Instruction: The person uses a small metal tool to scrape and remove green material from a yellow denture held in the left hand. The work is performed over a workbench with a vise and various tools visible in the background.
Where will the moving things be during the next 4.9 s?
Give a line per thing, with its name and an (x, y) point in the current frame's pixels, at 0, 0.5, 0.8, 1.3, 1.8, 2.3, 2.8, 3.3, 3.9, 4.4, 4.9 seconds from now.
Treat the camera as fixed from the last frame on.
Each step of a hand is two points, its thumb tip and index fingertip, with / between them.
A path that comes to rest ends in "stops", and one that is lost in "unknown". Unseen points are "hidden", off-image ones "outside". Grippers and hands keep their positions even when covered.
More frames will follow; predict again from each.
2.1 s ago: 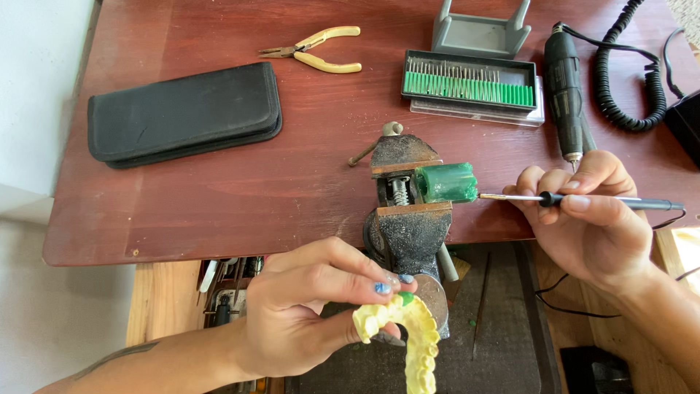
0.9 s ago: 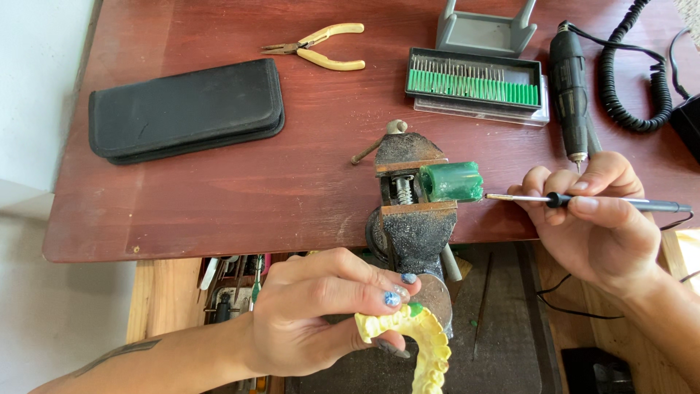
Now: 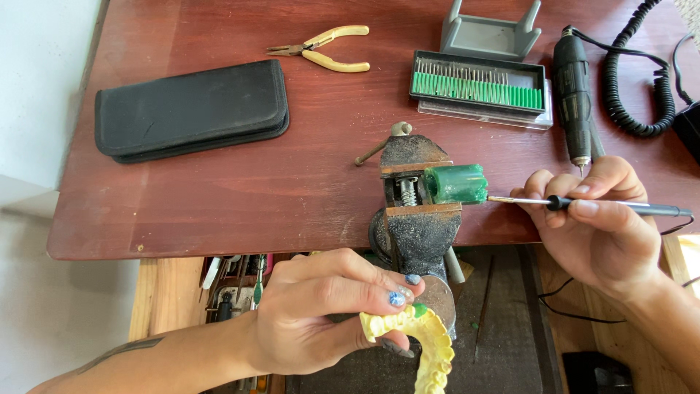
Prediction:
black-handled metal wax pen: (587, 206) (593, 210) (586, 261) (539, 257) (535, 267) (531, 268) (528, 266) (532, 268) (534, 267) (534, 268) (640, 224)
left hand: (390, 331)/(391, 307) (398, 338)/(392, 309) (394, 336)/(389, 309) (396, 339)/(386, 305) (387, 326)/(386, 303) (386, 329)/(384, 302) (379, 327)/(383, 302) (376, 324)/(384, 304) (379, 331)/(382, 304) stops
right hand: (582, 211)/(588, 203) (585, 215)/(592, 207) (593, 272)/(586, 252) (539, 273)/(536, 256) (536, 282)/(538, 268) (532, 282)/(534, 268) (530, 280)/(532, 267) (534, 280)/(534, 267) (539, 280)/(536, 266) (537, 282)/(535, 265) (641, 229)/(617, 248)

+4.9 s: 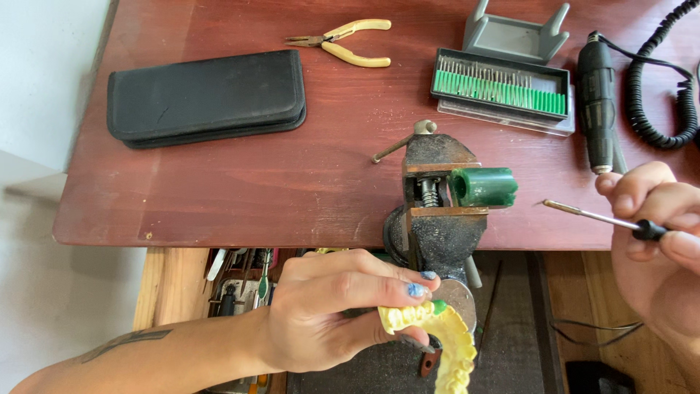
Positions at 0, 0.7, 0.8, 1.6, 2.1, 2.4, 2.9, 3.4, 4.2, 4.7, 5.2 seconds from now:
black-handled metal wax pen: (667, 236) (643, 204) (643, 200) (634, 203) stops
left hand: (408, 330)/(412, 305) (403, 330)/(406, 308) (392, 322)/(406, 305) (396, 318)/(408, 304) (400, 322)/(408, 307) stops
right hand: (669, 241)/(641, 259) (649, 208)/(669, 197) (640, 198)/(659, 197) (635, 205)/(653, 199) stops

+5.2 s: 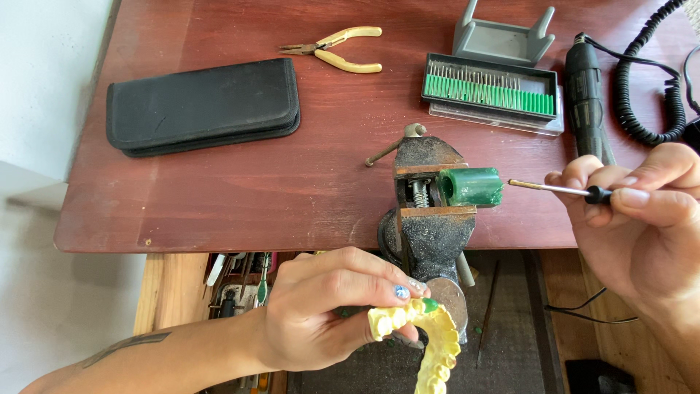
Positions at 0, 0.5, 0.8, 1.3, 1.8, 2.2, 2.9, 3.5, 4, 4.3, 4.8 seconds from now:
black-handled metal wax pen: (620, 199) (635, 202) (638, 283) (569, 315) (557, 318) (551, 314) stops
left hand: (390, 317)/(399, 304) (389, 320)/(398, 306) (394, 322)/(395, 302) (397, 341)/(390, 313) (395, 343)/(391, 311) (399, 340)/(388, 304) (403, 342)/(388, 305) (395, 341)/(387, 305) stops
right hand: (623, 202)/(638, 194) (631, 207)/(651, 196) (646, 293)/(656, 272) (573, 321)/(571, 304) (564, 327)/(567, 313) (559, 321)/(557, 310) (558, 324)/(555, 308) (551, 328)/(553, 314) (552, 329)/(560, 316) (548, 332)/(558, 320) (556, 332)/(561, 314)

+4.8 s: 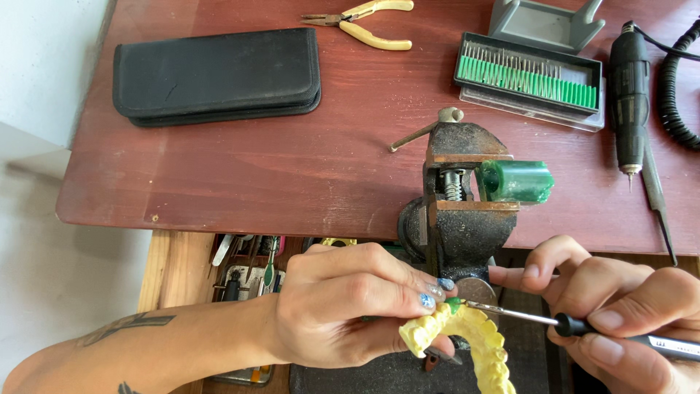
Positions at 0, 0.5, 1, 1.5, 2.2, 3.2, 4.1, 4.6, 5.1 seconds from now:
black-handled metal wax pen: (599, 331) (601, 336) (597, 332) (601, 332) (601, 335) (680, 247) (672, 242) stops
left hand: (432, 346)/(423, 310) (433, 348)/(423, 308) (433, 348)/(423, 308) (431, 347)/(425, 309) (431, 347)/(422, 307) (436, 336)/(432, 308) (434, 332)/(434, 305) (437, 335)/(434, 305) (439, 335)/(433, 302)
right hand: (604, 347)/(616, 330) (594, 348)/(613, 338) (595, 348)/(613, 333) (605, 346)/(618, 334) (595, 348)/(610, 336) (688, 255)/outside (676, 250)/(690, 240) (677, 250)/(687, 237) (676, 249)/(686, 236)

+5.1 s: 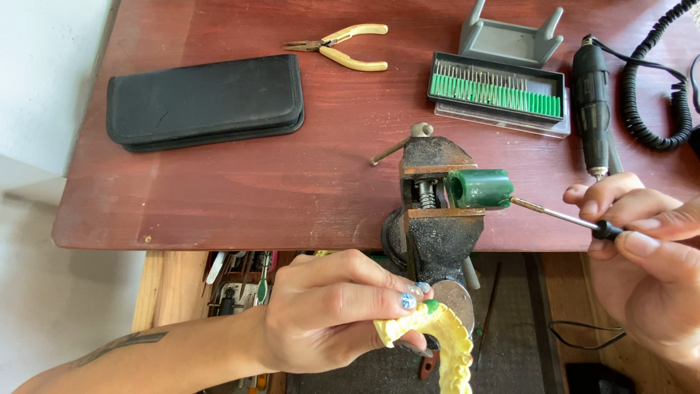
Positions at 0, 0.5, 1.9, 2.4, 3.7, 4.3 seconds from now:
black-handled metal wax pen: (628, 238) (628, 237) (628, 237) (628, 237) (573, 322) (566, 331)
right hand: (634, 245)/(639, 233) (634, 244)/(640, 234) (638, 245)/(643, 232) (636, 245)/(644, 235) (576, 337)/(579, 319) (568, 343)/(577, 326)

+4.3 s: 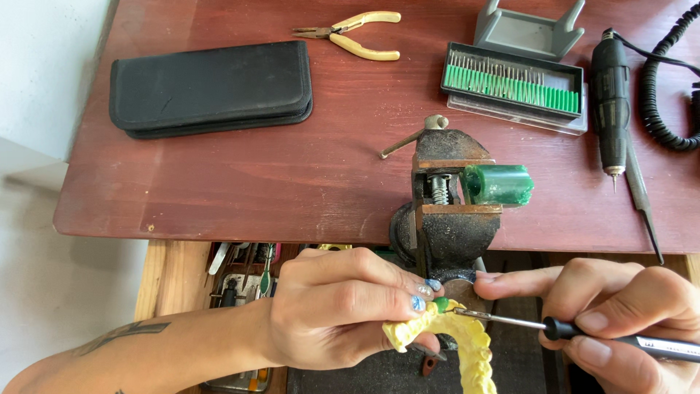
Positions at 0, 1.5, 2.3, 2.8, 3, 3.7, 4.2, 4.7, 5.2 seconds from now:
black-handled metal wax pen: (587, 333) (585, 331) (588, 333) (584, 334) (586, 333) (659, 274) (651, 256) (645, 246) (645, 245)
left hand: (425, 344)/(411, 305) (408, 337)/(411, 305) (405, 336)/(411, 303) (407, 335)/(413, 303) (406, 334)/(412, 302) (419, 324)/(411, 288) (419, 328)/(413, 272) (424, 337)/(410, 285) (422, 341)/(412, 292)
right hand: (588, 345)/(601, 328) (586, 342)/(599, 326) (583, 343)/(595, 326) (581, 345)/(594, 328) (582, 344)/(592, 326) (664, 283)/(673, 270) (657, 265)/(660, 250) (655, 255)/(656, 246) (653, 255)/(655, 246)

